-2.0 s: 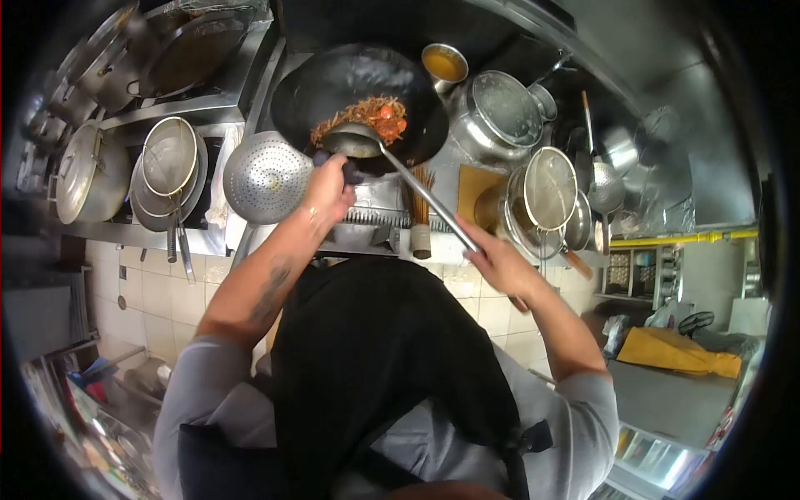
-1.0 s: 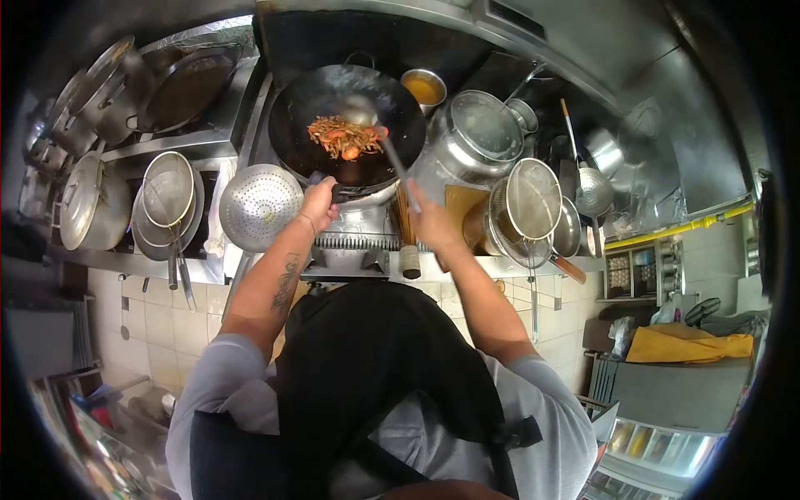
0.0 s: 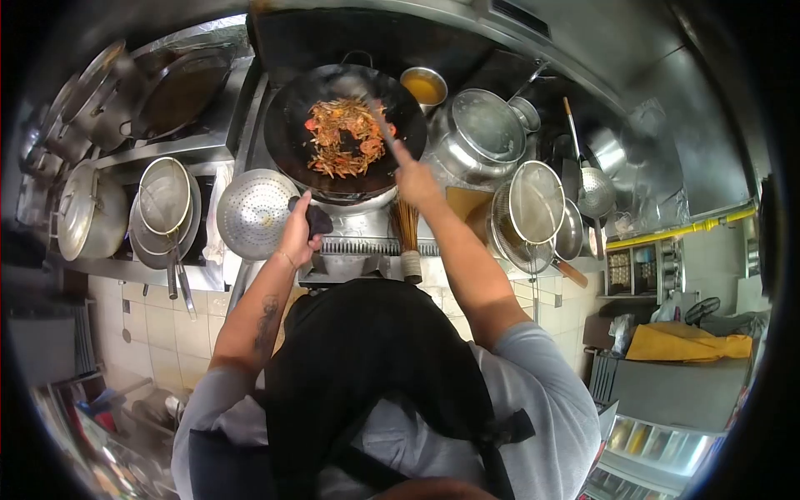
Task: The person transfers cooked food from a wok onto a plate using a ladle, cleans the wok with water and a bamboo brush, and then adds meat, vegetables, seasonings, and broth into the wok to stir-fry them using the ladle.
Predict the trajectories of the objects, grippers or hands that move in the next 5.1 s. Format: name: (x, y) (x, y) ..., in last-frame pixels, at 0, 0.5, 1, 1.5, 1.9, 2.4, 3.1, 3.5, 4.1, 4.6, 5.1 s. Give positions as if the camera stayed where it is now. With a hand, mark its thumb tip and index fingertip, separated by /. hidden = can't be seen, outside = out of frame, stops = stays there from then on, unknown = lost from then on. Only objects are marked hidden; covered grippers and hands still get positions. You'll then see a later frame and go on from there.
black wok: (345, 131) (344, 129) (340, 147) (339, 139) (341, 135) (343, 130) (335, 152) (337, 142) (341, 130) (341, 130) (339, 146)
long steel ladle with wooden grip: (394, 147) (398, 175) (405, 208) (399, 194) (421, 153) (400, 165) (398, 191) (395, 180) (383, 191) (398, 172) (396, 183)
dark folded pot-holder cloth: (314, 216) (331, 200) (329, 201) (314, 200) (317, 196) (322, 194) (308, 242) (313, 228) (316, 189) (319, 192) (313, 219)
left hand: (307, 189)/(318, 207) (335, 175)/(335, 186) (330, 192)/(331, 199) (324, 199)/(327, 206) (324, 188)/(325, 195) (330, 183)/(330, 192) (319, 224)/(322, 225) (321, 217)/(325, 214) (326, 182)/(326, 193) (328, 185)/(327, 190) (323, 214)/(320, 221)
right hand: (405, 172)/(402, 143) (419, 197)/(421, 166) (441, 262)/(429, 226) (435, 250)/(423, 214) (436, 215)/(438, 177) (410, 206)/(410, 173) (429, 245)/(420, 209) (425, 234)/(419, 202) (404, 238)/(399, 203) (400, 219)/(399, 182) (403, 263)/(416, 234)

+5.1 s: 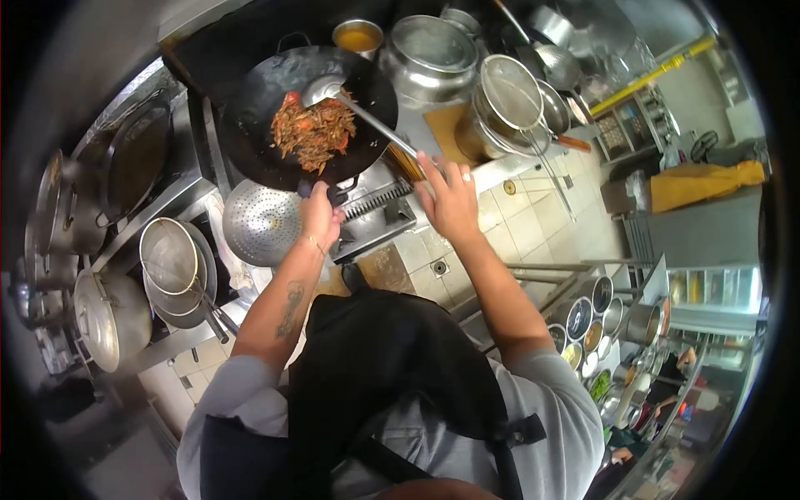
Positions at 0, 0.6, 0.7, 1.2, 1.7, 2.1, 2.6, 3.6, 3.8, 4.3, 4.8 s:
black wok: (310, 119) (339, 176) (341, 183) (350, 186) stops
long steel ladle with wooden grip: (379, 126) (444, 222) (444, 222) (444, 222) (444, 222) (444, 222) (444, 222) (417, 200) (427, 186) (405, 251) (433, 236)
dark folded pot-holder cloth: (321, 191) (366, 280) (376, 285) (421, 331) (431, 247) (423, 236) (431, 293) (275, 367) (236, 352) (224, 336) (244, 304)
white square plate: hidden hidden (470, 487) (470, 487) (470, 487) (470, 487) (471, 486) (319, 342) (263, 318) (238, 293) (270, 265)
left hand: (327, 182)/(328, 189) (373, 262)/(375, 269) (378, 269)/(389, 278) (425, 338)/(427, 323) (437, 254)/(437, 228) (425, 247)/(429, 222) (429, 306)/(434, 295) (288, 358)/(282, 344) (243, 340)/(235, 325) (225, 321)/(221, 314) (251, 291)/(243, 282)
right hand: (425, 186)/(425, 152) (492, 397)/(509, 385) (486, 415)/(505, 405) (451, 437)/(457, 430) (374, 449)/(377, 447) (430, 466)/(423, 462) (460, 492)/(458, 492) (463, 257)/(466, 224) (449, 250)/(448, 219) (418, 300)/(415, 270) (464, 283)/(452, 258)

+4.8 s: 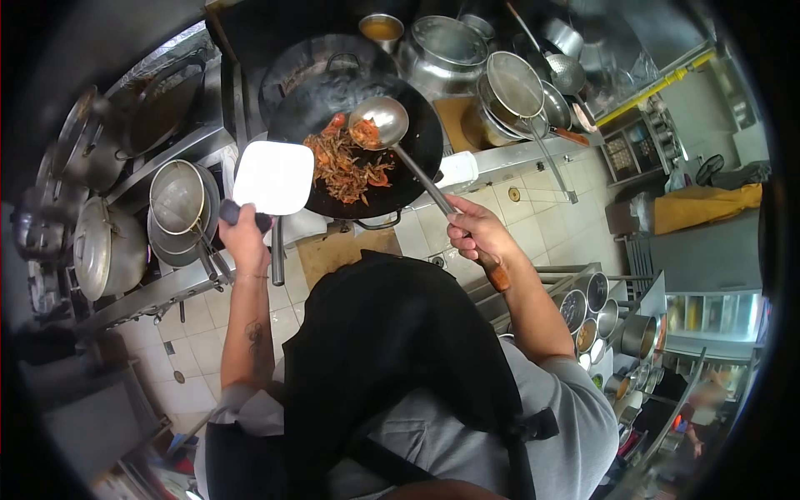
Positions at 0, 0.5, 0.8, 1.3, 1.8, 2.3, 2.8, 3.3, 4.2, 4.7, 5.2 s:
long steel ladle with wooden grip: (428, 185) (412, 175) (407, 157) (412, 126) (404, 188) (415, 197) (432, 154) (393, 178) (414, 150) (413, 200) (416, 192)
dark folded pot-holder cloth: (240, 215) (290, 167) (293, 166) (232, 218) (220, 253) (225, 240) (261, 194) (267, 177) (263, 181) (215, 227) (224, 229)
white square plate: (272, 177) (327, 140) (327, 135) (255, 174) (238, 208) (245, 195) (291, 163) (299, 145) (292, 141) (236, 180) (244, 183)
left hand: (250, 201)/(244, 195) (300, 154)/(297, 151) (303, 152)/(302, 147) (236, 201)/(229, 198) (224, 236)/(218, 234) (229, 224)/(222, 221) (271, 178)/(260, 177) (276, 160)/(273, 158) (272, 165)/(268, 160) (221, 209)/(215, 205) (229, 210)/(223, 207)
right hand: (452, 216)/(441, 196) (453, 229)/(449, 185) (455, 220)/(450, 179) (436, 161)/(430, 130) (434, 221)/(422, 197) (450, 224)/(433, 205) (476, 201)/(457, 171) (443, 241)/(428, 193) (451, 215)/(444, 172) (449, 235)/(440, 201) (453, 226)/(438, 203)

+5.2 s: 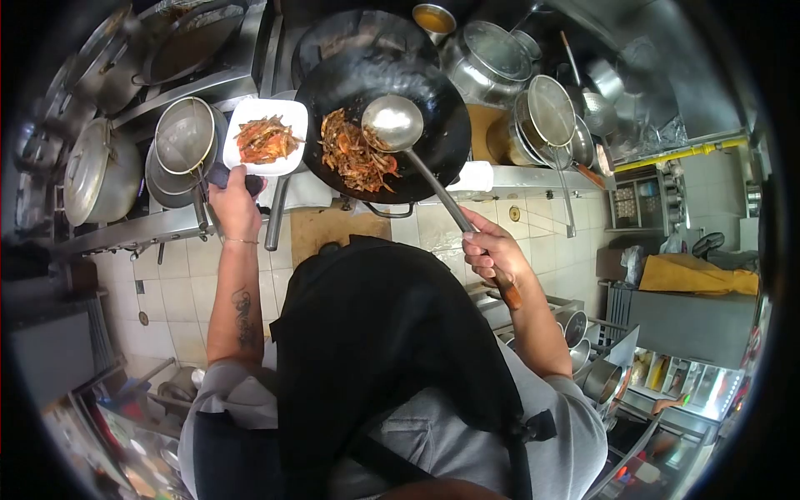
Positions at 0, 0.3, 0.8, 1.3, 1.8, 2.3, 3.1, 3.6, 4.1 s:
long steel ladle with wooden grip: (440, 191) (447, 162) (393, 156) (435, 147) (447, 146) (512, 157) hidden hidden hidden
dark folded pot-holder cloth: (231, 180) (250, 160) (278, 138) (268, 146) (215, 127) (413, 81) (647, 196) (648, 233) (632, 237)
white square plate: (265, 136) (286, 126) (320, 112) (309, 114) (255, 85) (444, 48) (648, 218) (582, 319) hidden
left hand: (241, 162)/(235, 157) (260, 146)/(251, 141) (291, 125)/(286, 121) (281, 132)/(275, 127) (227, 109)/(229, 108) (429, 56)/(419, 58) (649, 204)/(647, 202) (649, 238)/(647, 235) (629, 244)/(628, 241)
right hand: (469, 235)/(458, 208) (472, 240)/(469, 197) (442, 235)/(438, 194) (451, 215)/(457, 173) (488, 184)/(472, 158) (564, 207)/(565, 199) (649, 238)/(646, 233) (576, 325)/(576, 325) (544, 360)/(543, 359)

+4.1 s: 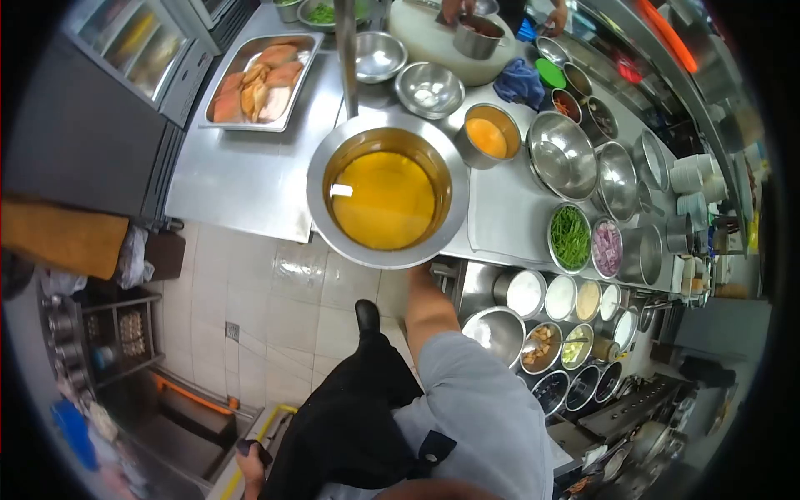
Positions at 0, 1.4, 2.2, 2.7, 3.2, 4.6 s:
dark folded pot-holder cloth: (254, 451) (122, 160) (195, 16) outside outside hidden
left hand: (255, 439)/(250, 437) (125, 163)/(126, 155) (197, 17)/(199, 16) outside outside (530, 21)/(529, 20)
right hand: (409, 237)/(407, 236) (85, 105)/(90, 106) unknown

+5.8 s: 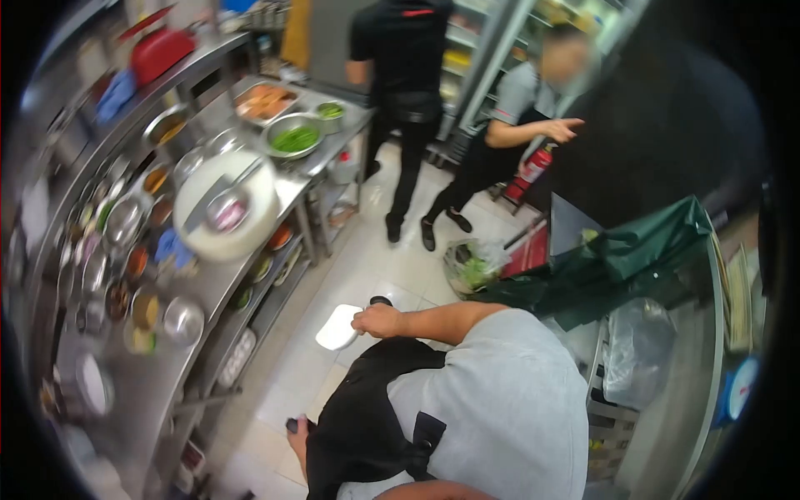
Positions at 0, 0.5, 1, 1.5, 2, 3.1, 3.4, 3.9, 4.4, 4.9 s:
dark folded pot-holder cloth: (294, 426) (350, 186) (352, 121) (322, 93) (338, 79) (299, 91) (307, 89) (340, 74) (369, 87) (354, 76)
white square dish: (339, 327) (393, 179) (388, 118) (341, 86) (343, 68) (297, 83) (298, 84) (324, 73) (340, 86) (325, 80)
left hand: (300, 412)/(302, 418) (364, 182)/(361, 184) (365, 121)/(363, 125) (333, 91)/(329, 91) (343, 75)/(337, 76) (302, 85)/(294, 90) (306, 84)/(299, 90) (335, 72)/(328, 77) (359, 84)/(355, 90) (345, 75)/(341, 81)
right hand: (365, 327)/(363, 327) (424, 184)/(423, 182) (417, 115)/(416, 114) (398, 86)/(392, 74) (387, 94)/(378, 89) (342, 93)/(338, 93) (332, 90)/(329, 94) (337, 97)/(336, 98) (330, 82)/(326, 83) (338, 89)/(339, 89)

